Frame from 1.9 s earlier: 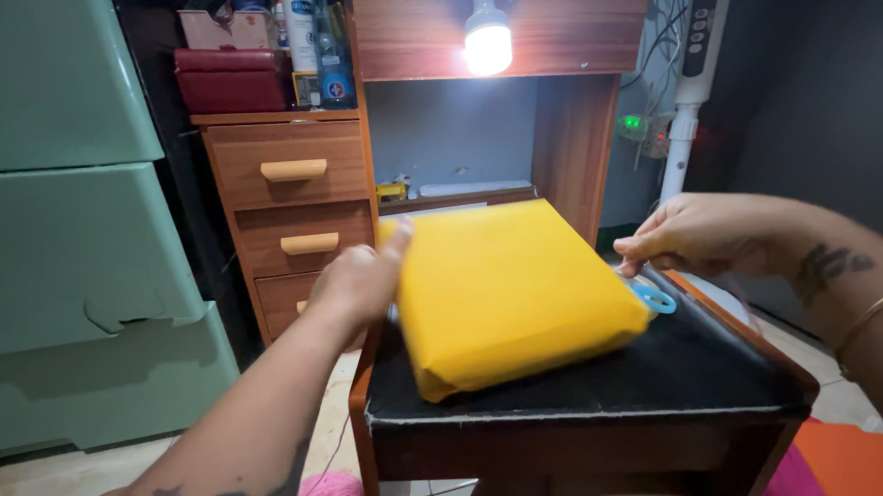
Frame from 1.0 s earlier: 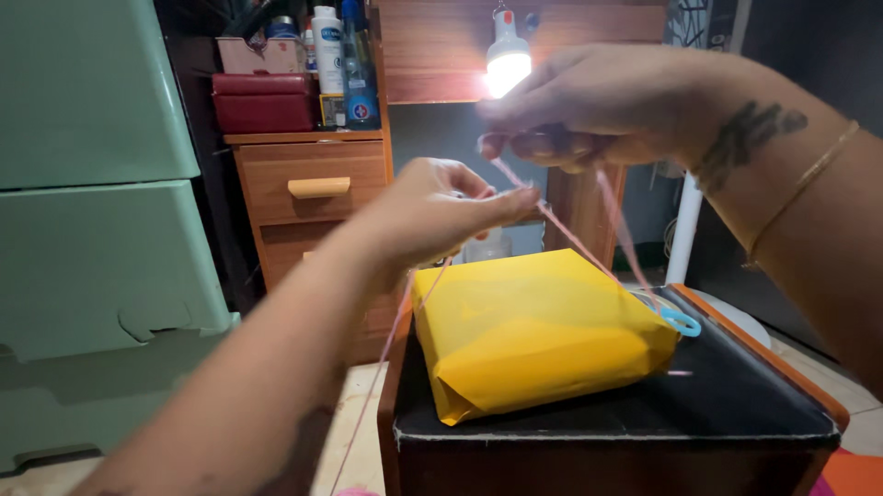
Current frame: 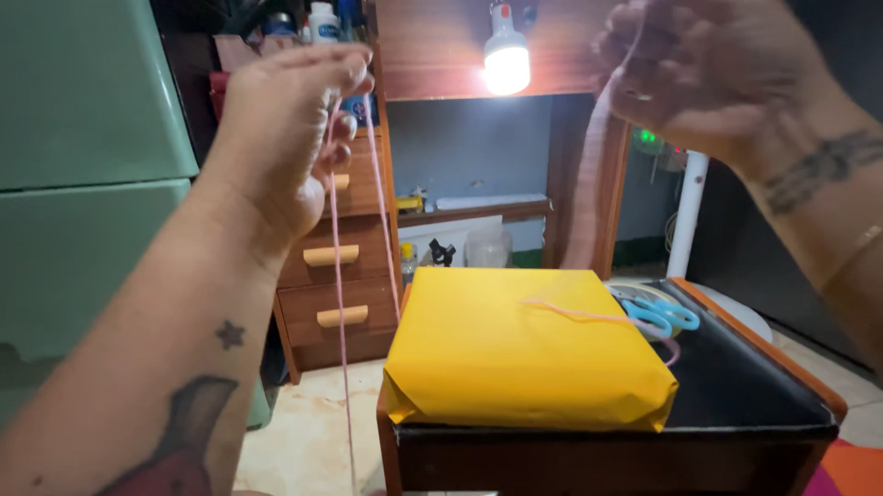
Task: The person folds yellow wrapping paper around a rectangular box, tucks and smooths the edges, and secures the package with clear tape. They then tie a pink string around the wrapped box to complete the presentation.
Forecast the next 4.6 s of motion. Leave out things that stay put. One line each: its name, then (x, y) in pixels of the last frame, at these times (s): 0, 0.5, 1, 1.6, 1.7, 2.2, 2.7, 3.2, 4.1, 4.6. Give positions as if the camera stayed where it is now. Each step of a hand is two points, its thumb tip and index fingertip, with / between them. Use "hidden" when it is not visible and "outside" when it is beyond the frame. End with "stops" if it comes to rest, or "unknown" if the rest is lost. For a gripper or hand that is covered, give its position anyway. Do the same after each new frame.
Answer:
pink string: (586, 207) (448, 174) (461, 187) (465, 197) (465, 199) (469, 203) (456, 212) (448, 305) (472, 268) (507, 274)
left hand: (368, 69)/(379, 64) (403, 60)/(435, 60) (433, 160)/(452, 171) (450, 159)/(476, 174) (464, 171)/(486, 179) (465, 175)/(490, 151) (437, 188)/(448, 182) (398, 294)/(409, 310) (393, 215)/(397, 238) (404, 274)/(420, 306)
right hand: outside/(635, 33) (444, 130)/(430, 148) (459, 153)/(440, 156) (482, 155)/(471, 140) (479, 157)/(472, 141) (491, 166)/(489, 154) (499, 168)/(496, 156) (575, 110)/(575, 116) (476, 174)/(474, 198) (536, 238)/(531, 244)

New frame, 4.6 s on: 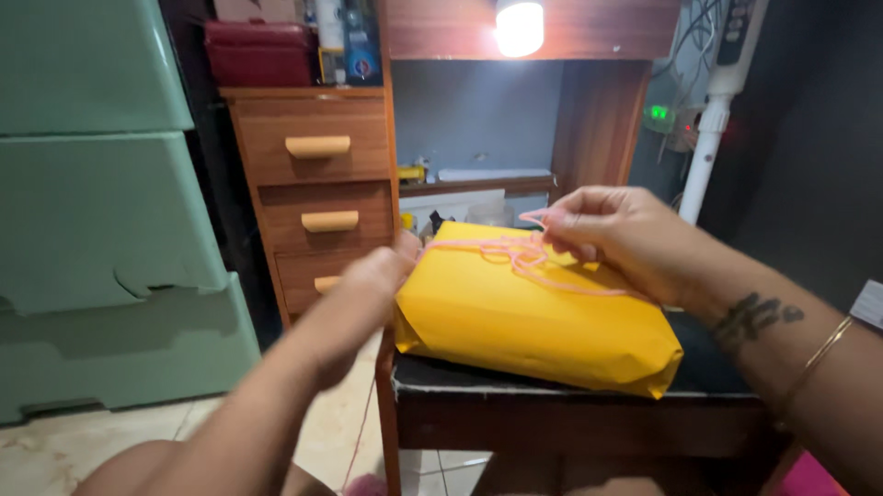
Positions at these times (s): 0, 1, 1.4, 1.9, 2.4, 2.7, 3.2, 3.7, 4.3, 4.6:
yellow wrapped box: (535, 306) (545, 313) (545, 313) (545, 313) (545, 313) (544, 321) (500, 278) (487, 224) (526, 233) (519, 228)
pink string: (517, 252) (528, 215) (528, 260) (527, 258) (539, 268) (540, 270) (443, 268) (425, 296) (473, 280) (466, 285)
left hand: (413, 246)/(428, 280) (389, 454)/(388, 465) (469, 283)/(428, 313) (546, 333)/(519, 350) (547, 393)/(541, 420) (539, 387)/(549, 419) (434, 309)/(450, 321) (416, 290)/(432, 260) (498, 301)/(508, 284) (464, 301)/(485, 289)
right hand: (550, 214)/(544, 221) (571, 114)/(563, 107) (543, 223)/(528, 205) (530, 229)/(535, 232) (536, 233)/(540, 240) (536, 240)/(546, 261) (553, 251)/(541, 265) (543, 236)/(525, 257) (548, 270)/(534, 264) (568, 299)/(553, 298)

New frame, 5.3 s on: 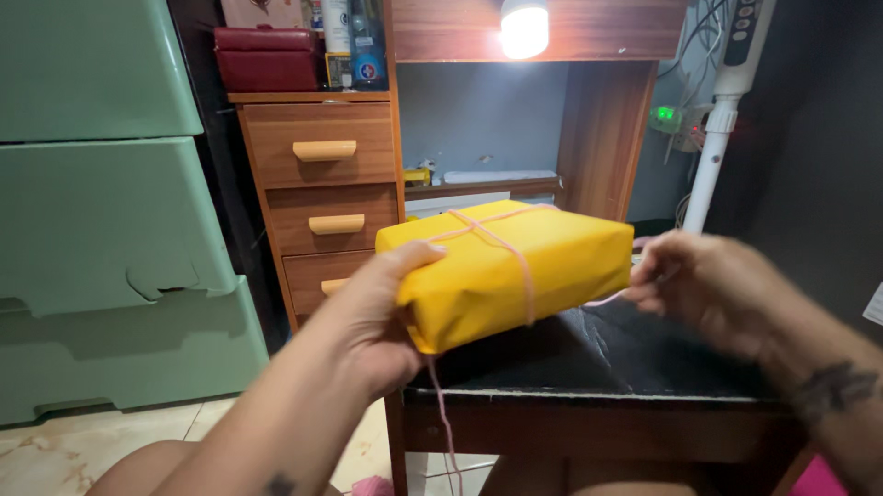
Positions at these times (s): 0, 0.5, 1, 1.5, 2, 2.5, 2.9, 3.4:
yellow wrapped box: (508, 270) (488, 273) (501, 302) stops
pink string: (483, 229) (498, 235) (527, 252) (508, 212) (526, 234) (551, 136) (403, 123) (267, 302)
left hand: (438, 248)/(444, 252) (403, 253)/(425, 257) (469, 280)/(397, 231) (450, 243)/(445, 266) (299, 249)/(283, 271) (556, 194)/(571, 221) (54, 133)/(63, 195) (14, 229)/(3, 256)
right hand: (661, 247)/(655, 268) (646, 220)/(648, 224) (506, 221)/(511, 245) (613, 108)/(588, 124) (657, 95)/(638, 103) (628, 27)/(582, 8) (663, 93)/(658, 93) (612, 202)/(613, 177)

